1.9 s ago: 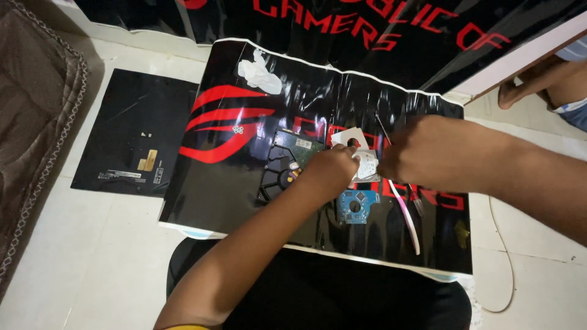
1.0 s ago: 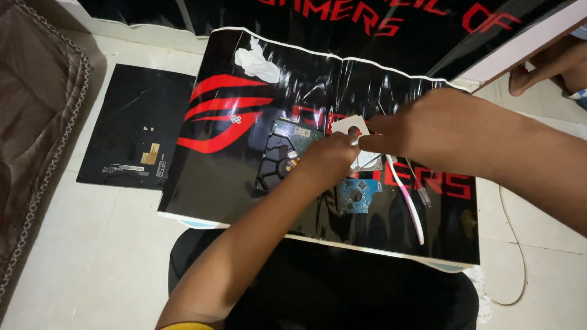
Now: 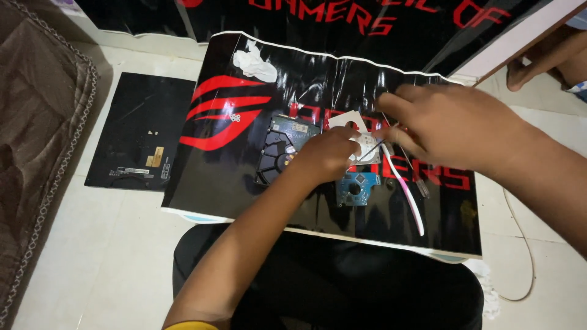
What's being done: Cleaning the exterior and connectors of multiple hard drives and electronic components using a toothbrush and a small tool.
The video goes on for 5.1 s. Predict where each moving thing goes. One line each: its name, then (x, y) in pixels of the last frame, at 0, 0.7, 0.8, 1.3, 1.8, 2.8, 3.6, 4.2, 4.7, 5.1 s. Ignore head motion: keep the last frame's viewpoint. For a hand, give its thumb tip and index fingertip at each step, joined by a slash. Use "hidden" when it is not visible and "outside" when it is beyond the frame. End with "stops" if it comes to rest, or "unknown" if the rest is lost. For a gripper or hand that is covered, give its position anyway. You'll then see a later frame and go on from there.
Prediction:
red-handled screwdriver: (387, 137) (406, 137) (411, 138) (477, 163) (470, 157) (405, 142) (401, 144) (394, 140) (391, 141) (386, 140)
left hand: (345, 164)/(355, 156) (356, 164)/(356, 155) (352, 164)/(356, 160) (351, 165)/(356, 152) (352, 163)/(356, 150) (362, 160)/(368, 154) (356, 157)/(359, 152) (343, 160)/(357, 156) (345, 160)/(350, 159) (347, 159)/(350, 162)
right hand: (384, 134)/(392, 107) (420, 134)/(413, 111) (428, 135)/(428, 112) (489, 172)/(496, 142) (479, 167)/(485, 142) (415, 141)/(423, 132) (407, 135)/(440, 128) (405, 126)/(443, 120) (397, 145)/(404, 122) (401, 138)/(385, 130)

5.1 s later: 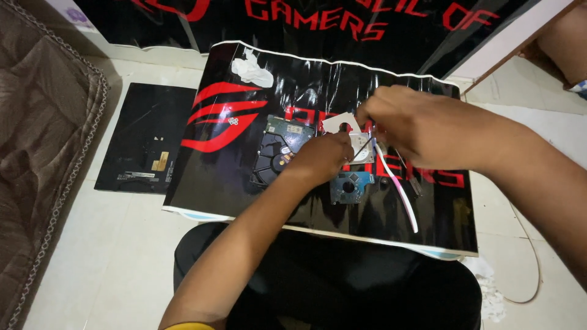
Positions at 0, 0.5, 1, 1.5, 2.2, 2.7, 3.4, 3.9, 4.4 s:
red-handled screwdriver: (372, 137) (378, 135) (393, 139) (482, 163) (465, 247) (454, 298) (501, 200) (433, 141) (415, 141)
left hand: (343, 160)/(346, 163) (343, 163)/(343, 162) (341, 170)/(347, 158) (337, 157)/(344, 155) (297, 164)/(298, 159) (296, 158)/(298, 159) (313, 157)/(318, 152) (387, 158)/(392, 152) (375, 161)/(393, 147)
right hand: (387, 134)/(370, 127) (378, 149)/(391, 121) (406, 143)/(405, 136) (499, 172)/(514, 158) (419, 304)/(414, 298) (446, 286)/(440, 281) (561, 197)/(535, 194) (444, 135)/(446, 127) (419, 137)/(421, 131)

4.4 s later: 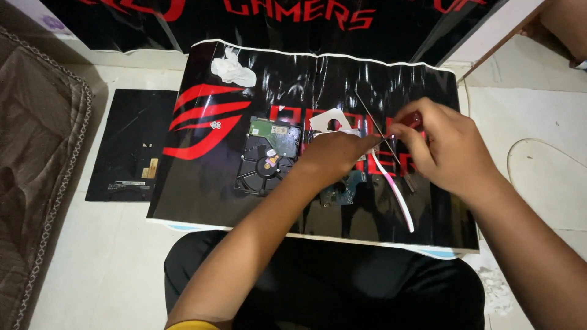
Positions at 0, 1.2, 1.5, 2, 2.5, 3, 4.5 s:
red-handled screwdriver: (394, 133) (405, 131) (389, 133) (391, 121) (387, 123) (383, 135) (369, 130)
left hand: (359, 155)/(378, 139) (335, 170)/(344, 158) (334, 174)/(344, 159) (337, 174)/(344, 158) (335, 176)/(343, 160) (330, 168)/(338, 162) (336, 149)/(337, 148)
right hand: (398, 129)/(400, 122) (429, 122)/(457, 128) (405, 124)/(438, 130) (407, 112)/(436, 120) (412, 119)/(412, 109) (393, 129)/(397, 134) (370, 115)/(367, 104)

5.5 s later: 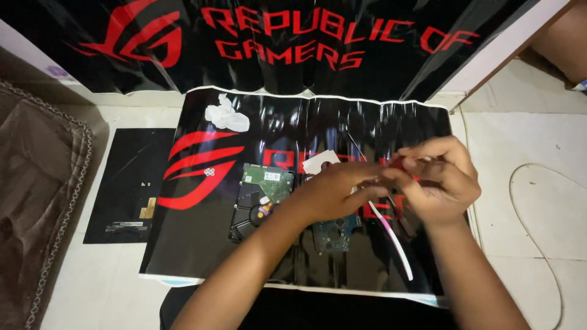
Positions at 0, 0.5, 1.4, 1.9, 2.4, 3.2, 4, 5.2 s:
red-handled screwdriver: (393, 169) (402, 159) (399, 156) (397, 157) (389, 169) (386, 170) (387, 173) (388, 177)
left hand: (380, 189)/(391, 182) (388, 177)/(401, 154) (385, 174)/(390, 161) (390, 174)/(392, 162) (345, 183)/(350, 166) (332, 192)/(336, 197) (328, 201)/(336, 195) (331, 202)/(333, 196)
right hand: (384, 170)/(404, 167) (389, 156)/(404, 160) (382, 156)/(412, 166) (393, 154)/(409, 160) (384, 152)/(402, 144) (377, 163)/(399, 153) (404, 161)/(401, 145) (400, 182)/(408, 171)

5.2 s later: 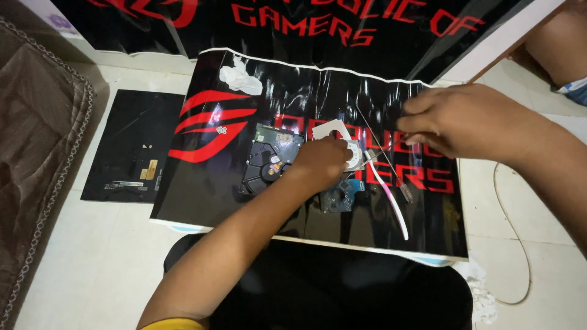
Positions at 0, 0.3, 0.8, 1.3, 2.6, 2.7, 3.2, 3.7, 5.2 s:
red-handled screwdriver: (402, 137) (395, 140) (388, 144) (393, 146) (398, 142) (399, 140) (387, 139) hidden (392, 135)
left hand: (340, 168)/(342, 164) (356, 163)/(356, 161) (377, 159)/(380, 161) (376, 158)/(379, 157) (375, 163)/(381, 154) (374, 162)/(380, 152) (371, 156)/(379, 151) (375, 148)/(389, 138) (357, 160)/(361, 155)
right hand: (413, 142)/(421, 132) (402, 138)/(414, 131) (403, 138)/(397, 138) (411, 142)/(404, 144) (400, 141)/(429, 133) (401, 140)/(428, 144) (399, 141)/(412, 139) (407, 136)/(376, 124) (406, 131)/(415, 137)

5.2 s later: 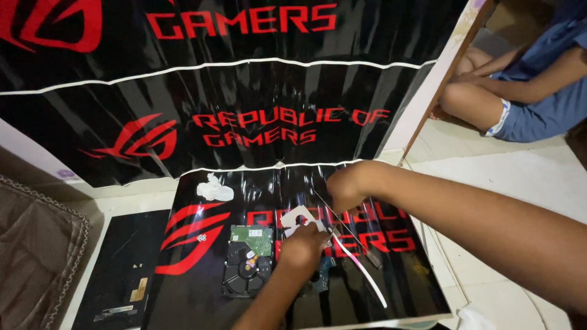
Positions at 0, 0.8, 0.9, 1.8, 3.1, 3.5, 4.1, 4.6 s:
left hand: (324, 242)/(326, 236) (320, 246)/(320, 247) (321, 249)/(321, 241) (334, 234)/(339, 229) (334, 233)/(339, 223) (337, 235)/(335, 228) (338, 236)/(339, 223) (333, 231)/(334, 225)
right hand: (347, 211)/(357, 213) (329, 219)/(339, 211) (346, 218)/(350, 215) (337, 216)/(332, 198) (337, 205)/(337, 199) (326, 205)/(334, 202) (329, 209)/(331, 199) (322, 209)/(329, 199)

